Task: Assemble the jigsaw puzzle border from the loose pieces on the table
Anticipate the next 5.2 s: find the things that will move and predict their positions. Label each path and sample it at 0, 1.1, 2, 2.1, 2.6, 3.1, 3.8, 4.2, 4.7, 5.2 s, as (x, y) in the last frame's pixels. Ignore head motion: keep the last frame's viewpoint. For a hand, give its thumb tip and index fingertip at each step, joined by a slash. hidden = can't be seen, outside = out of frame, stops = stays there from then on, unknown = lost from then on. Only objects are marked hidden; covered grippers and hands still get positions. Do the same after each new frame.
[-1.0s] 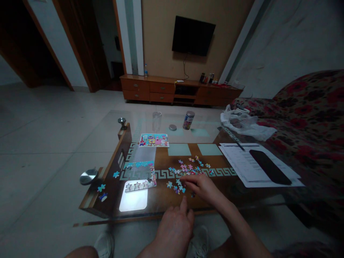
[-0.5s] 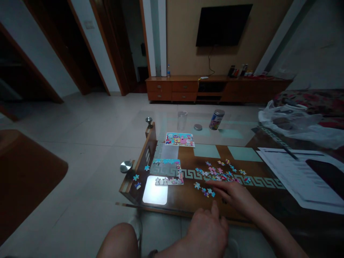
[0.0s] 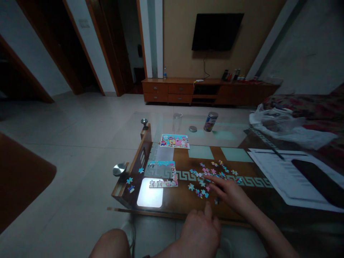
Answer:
left hand: (216, 232)/(215, 223) (206, 240)/(216, 224) (205, 240)/(216, 224) (205, 240)/(216, 225) (206, 240)/(216, 224) (206, 240)/(216, 226) (204, 238)/(216, 225) (204, 237)/(216, 224) (211, 239)/(223, 221) (214, 238)/(224, 220)
right hand: (211, 184)/(203, 176) (251, 179)/(238, 169) (242, 181)/(229, 174) (241, 181)/(228, 174) (234, 181)/(221, 174) (225, 184)/(216, 178) (225, 183)/(223, 183) (225, 187)/(224, 188) (244, 203)/(233, 193) (246, 212)/(232, 197)

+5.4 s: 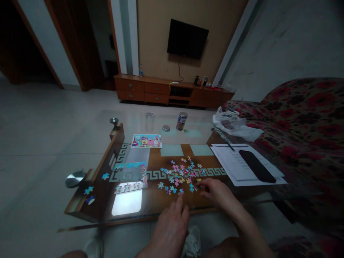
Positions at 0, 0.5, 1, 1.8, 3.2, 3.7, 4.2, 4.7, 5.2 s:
left hand: (180, 229)/(187, 209) (172, 229)/(175, 219) (103, 190)/(109, 184) (109, 191)/(114, 188) (109, 188)/(109, 189) stops
right hand: (203, 192)/(196, 186) (190, 180)/(187, 181) (187, 173)/(186, 174) stops

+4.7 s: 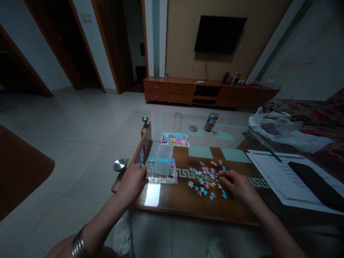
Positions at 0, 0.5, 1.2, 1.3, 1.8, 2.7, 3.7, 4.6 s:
left hand: (144, 178)/(145, 177) (144, 178)/(145, 177) (144, 178)/(144, 178) (145, 178)/(144, 177) (145, 178)/(145, 178) (144, 178)/(144, 178) (148, 176)/(150, 178) (186, 182)/(192, 187)

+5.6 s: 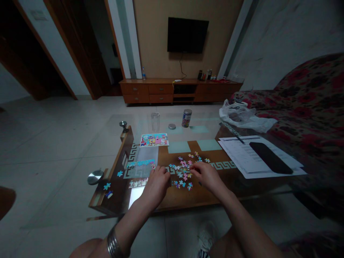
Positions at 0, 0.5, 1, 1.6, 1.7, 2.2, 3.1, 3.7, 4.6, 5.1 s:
light teal puzzle piece: (171, 182) (171, 183) (171, 184) (159, 182) hidden hidden hidden hidden (128, 185) (128, 184)
left hand: (168, 183)/(169, 181) (167, 185)/(171, 182) (168, 187)/(170, 184) (153, 182)/(156, 184) (138, 179)/(140, 180) (120, 183)/(124, 183) (124, 181)/(128, 182) (127, 181)/(128, 182) (127, 184)/(125, 183) (126, 182)/(124, 183)
right hand: (192, 170)/(189, 172) (192, 170)/(189, 171) (192, 169)/(189, 171) (191, 169)/(189, 171) (187, 169)/(184, 171) (149, 186)/(146, 191) (141, 190)/(137, 190) (141, 189)/(137, 190) (159, 176)/(156, 180) (161, 179)/(158, 181)

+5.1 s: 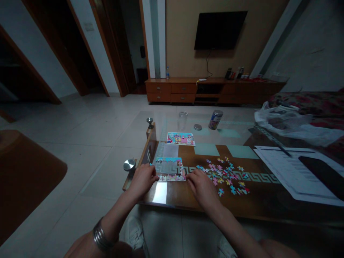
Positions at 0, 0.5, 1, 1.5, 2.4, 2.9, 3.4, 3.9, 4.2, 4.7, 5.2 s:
right hand: (190, 179)/(186, 181) (213, 167)/(207, 167) (217, 165)/(212, 166) (216, 166)/(212, 166) (226, 173)/(219, 170) (225, 179)/(218, 177) (236, 187)/(228, 176) (233, 211)/(220, 194) (230, 208)/(219, 191) (228, 203)/(218, 189) (229, 204)/(218, 190)

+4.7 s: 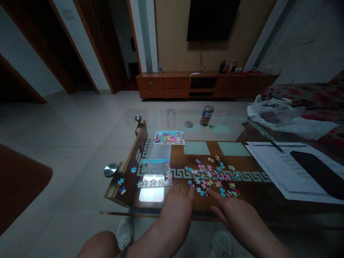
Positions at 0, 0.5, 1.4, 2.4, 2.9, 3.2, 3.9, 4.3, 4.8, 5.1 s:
blue puzzle piece: (207, 192) (207, 192) (207, 192) (207, 192) (207, 192) (207, 192) (208, 201) (205, 204) (206, 205) hidden
left hand: (186, 201)/(193, 189) (185, 202)/(192, 189) (182, 204)/(192, 188) (186, 208)/(194, 205) (184, 203)/(191, 197) (182, 201)/(189, 194) (183, 204)/(189, 198) (183, 204)/(191, 199) (201, 214)/(206, 205) (202, 210)/(205, 208)
right hand: (216, 207)/(206, 192) (217, 209)/(206, 193) (223, 201)/(212, 191) (212, 190)/(203, 184) (217, 191)/(209, 189) (218, 194)/(209, 193) (215, 203)/(209, 201) (214, 200)/(206, 199) (215, 194)/(209, 194) (215, 192)/(210, 193)

